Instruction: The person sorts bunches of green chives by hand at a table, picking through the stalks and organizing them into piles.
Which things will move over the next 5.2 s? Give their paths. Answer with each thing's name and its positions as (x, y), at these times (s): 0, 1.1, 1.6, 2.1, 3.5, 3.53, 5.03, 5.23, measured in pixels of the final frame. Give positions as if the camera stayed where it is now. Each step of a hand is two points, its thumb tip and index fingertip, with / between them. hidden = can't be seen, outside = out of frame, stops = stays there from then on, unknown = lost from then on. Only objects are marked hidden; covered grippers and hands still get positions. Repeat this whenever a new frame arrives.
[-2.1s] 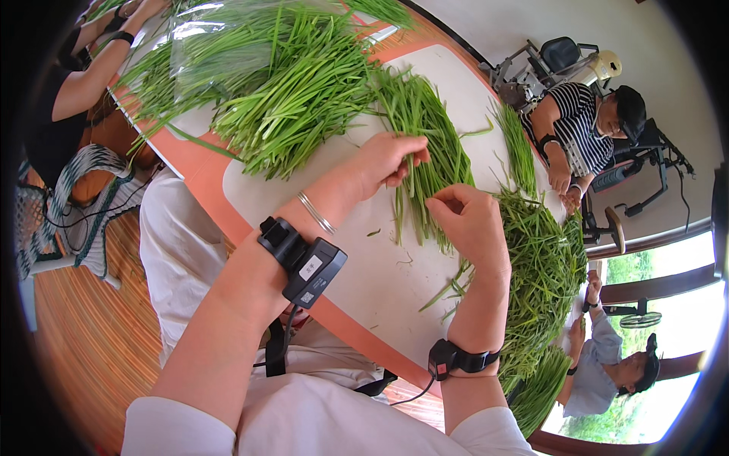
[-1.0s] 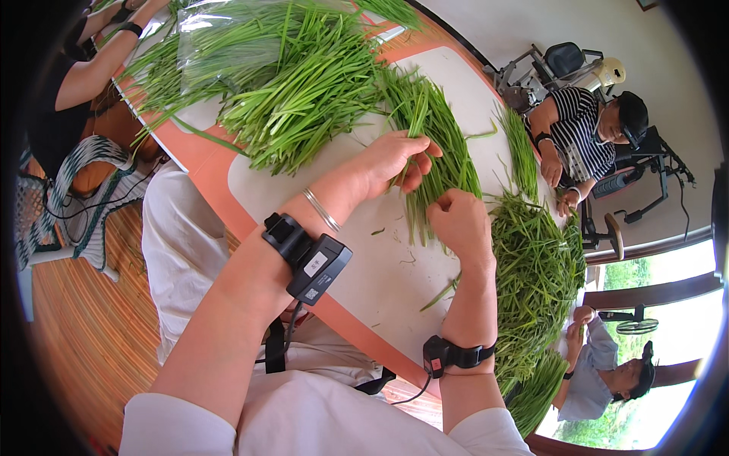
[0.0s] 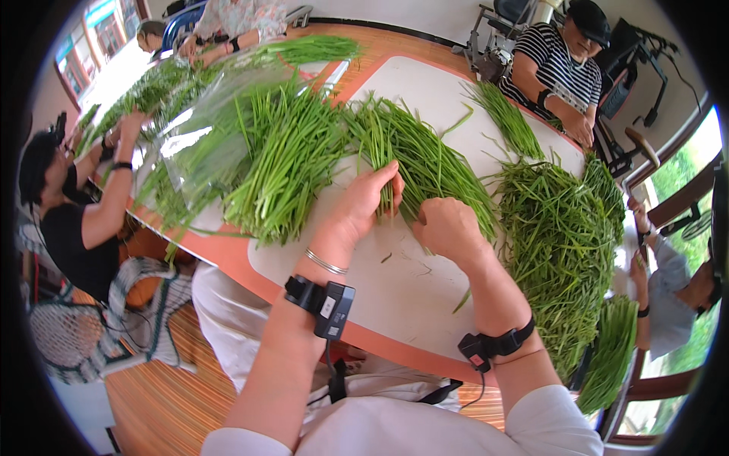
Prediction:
bunch of green chives: (379, 157) (381, 162) (370, 143) (360, 145) (365, 149) (366, 149) (375, 152) (373, 151)
left hand: (395, 162)/(397, 186) (391, 169)/(409, 177) (380, 128)/(387, 146) (375, 146)/(375, 168) (380, 158)/(387, 167) (382, 160)/(389, 168) (400, 170)/(399, 175) (396, 163)/(399, 165)
right hand: (423, 224)/(430, 224) (437, 201)/(438, 202) (457, 192)/(456, 189) (433, 216)/(437, 217) (429, 185)/(433, 185) (439, 181)/(443, 175) (405, 211)/(408, 216) (411, 203)/(413, 209)

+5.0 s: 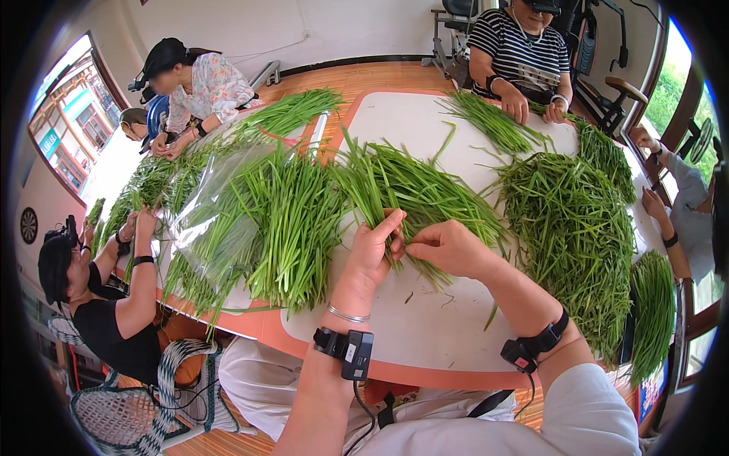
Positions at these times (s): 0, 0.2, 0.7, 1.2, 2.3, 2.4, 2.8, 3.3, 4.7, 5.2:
bunch of green chives: (370, 203) (368, 202) (322, 208) (380, 206) (363, 205) (343, 203) (377, 205) (348, 203) (395, 206) (377, 204)
left hand: (398, 213)/(399, 217) (393, 207)/(396, 208) (338, 196)/(351, 217) (402, 213)/(408, 229) (382, 203)/(391, 220) (362, 196)/(373, 213) (400, 214)/(402, 229) (373, 203)/(380, 212) (414, 229)/(419, 230) (400, 223)/(407, 219)
right hand: (413, 250)/(418, 253) (417, 241)/(421, 245) (426, 260)/(438, 253) (421, 244)/(426, 245) (421, 246)/(429, 242) (423, 251)/(433, 248) (430, 243)/(437, 245) (424, 267)/(434, 265) (422, 245)/(426, 245) (417, 253)/(425, 254)

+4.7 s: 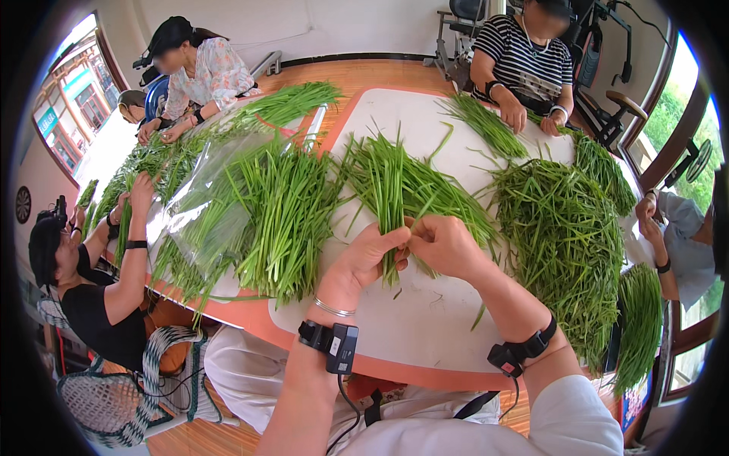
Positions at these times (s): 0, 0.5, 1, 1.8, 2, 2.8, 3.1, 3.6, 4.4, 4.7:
bunch of green chives: (388, 202) (370, 198) (356, 194) (362, 197) (377, 201) (377, 199) (353, 195) (376, 195) (366, 196) (370, 200)
left hand: (406, 226)/(411, 227) (393, 219)/(400, 215) (380, 203)/(382, 213) (385, 207)/(384, 217) (396, 217)/(397, 231) (395, 218)/(403, 228) (380, 206)/(387, 210) (399, 219)/(398, 219) stops
right hand: (413, 242)/(417, 243) (408, 249)/(416, 251) (429, 246)/(439, 244) (430, 262)/(441, 256) (431, 243)/(442, 245) (427, 242)/(432, 241) (427, 232)/(435, 232) (439, 224)/(450, 220) (436, 204)/(433, 210) (408, 236)/(409, 242)

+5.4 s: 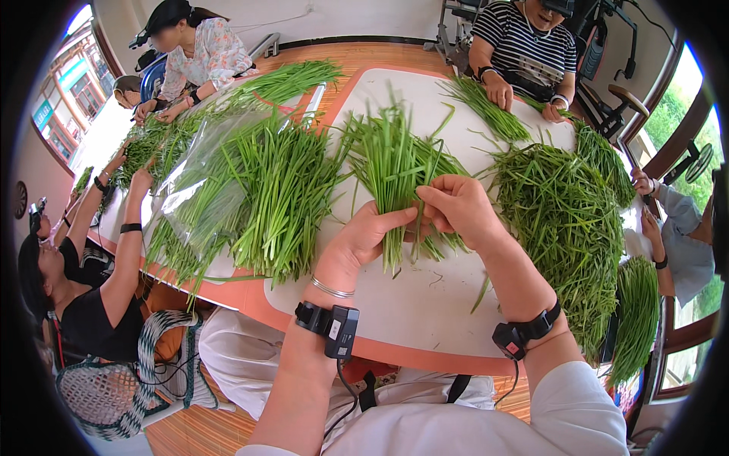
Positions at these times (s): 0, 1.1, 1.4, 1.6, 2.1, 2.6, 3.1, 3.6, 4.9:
bunch of green chives: (392, 182) (355, 172) (371, 176) (379, 180) (373, 173) (342, 167) (375, 175) (392, 185) (389, 175)
left hand: (415, 206)/(420, 204) (384, 182)/(383, 181) (401, 197)/(402, 194) (406, 206)/(404, 200) (400, 197)/(401, 189) (382, 182)/(383, 181) (403, 201)/(400, 202) (416, 211)/(421, 203) (408, 231)/(407, 210)
right hand: (423, 188)/(423, 199) (433, 224)/(442, 222) (429, 198)/(433, 200) (420, 206)/(419, 206) (434, 191)/(437, 190) (454, 195)/(458, 187) (446, 189)/(450, 186) (428, 188)/(428, 186) (429, 189)/(414, 191)

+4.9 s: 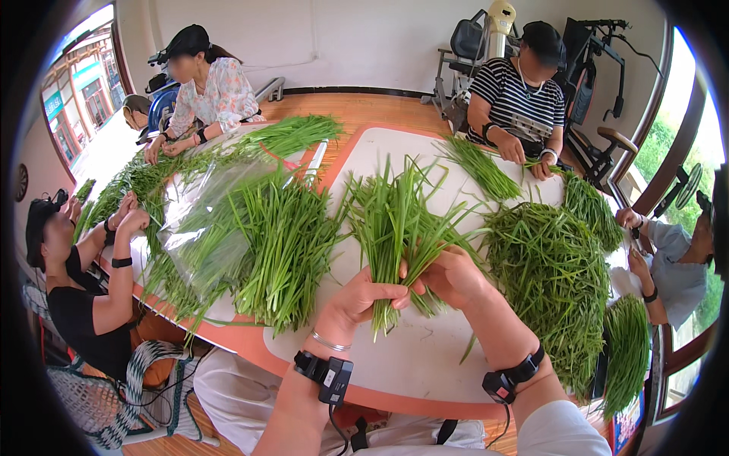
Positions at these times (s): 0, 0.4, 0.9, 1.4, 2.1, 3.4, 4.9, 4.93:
bunch of green chives: (387, 239) (376, 233) (383, 239) (364, 229) (365, 233) (388, 241) (375, 238) (372, 235)
left hand: (403, 290)/(402, 272) (395, 271)/(395, 263) (405, 270)/(406, 266) (385, 250)/(383, 257) (388, 253)/(388, 254) (402, 265)/(407, 254) (396, 262)/(397, 259) (391, 258)/(392, 257)
right hand: (423, 253)/(409, 253) (441, 237)/(436, 231) (414, 261)/(413, 259) (426, 266)/(439, 258) (438, 244)/(442, 240) (410, 269)/(413, 270) (420, 261)/(427, 265) (421, 261)/(430, 265)

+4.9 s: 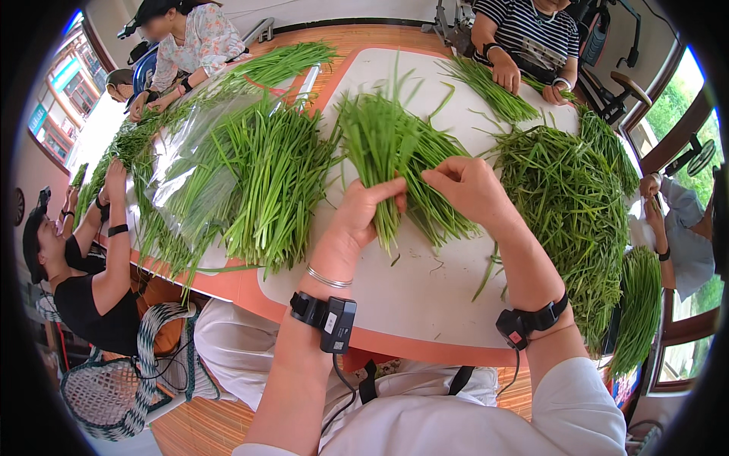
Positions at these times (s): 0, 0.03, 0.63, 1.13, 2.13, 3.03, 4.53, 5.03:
bunch of green chives: (376, 157) (371, 154) (391, 161) (399, 164) (374, 157) (343, 148) (380, 156) (346, 149)
left hand: (400, 184)/(402, 181) (395, 180)/(396, 179) (414, 189)/(420, 181) (414, 197)/(417, 193) (398, 180)/(401, 170) (354, 160)/(372, 151) (403, 182)/(412, 177) (382, 165)/(387, 161)
right hand: (428, 183)/(436, 188) (428, 183)/(439, 187) (420, 180)/(424, 186) (434, 162)/(436, 170) (436, 171)/(438, 169) (413, 220)/(419, 215) (416, 197)/(414, 179) (425, 192)/(414, 172)

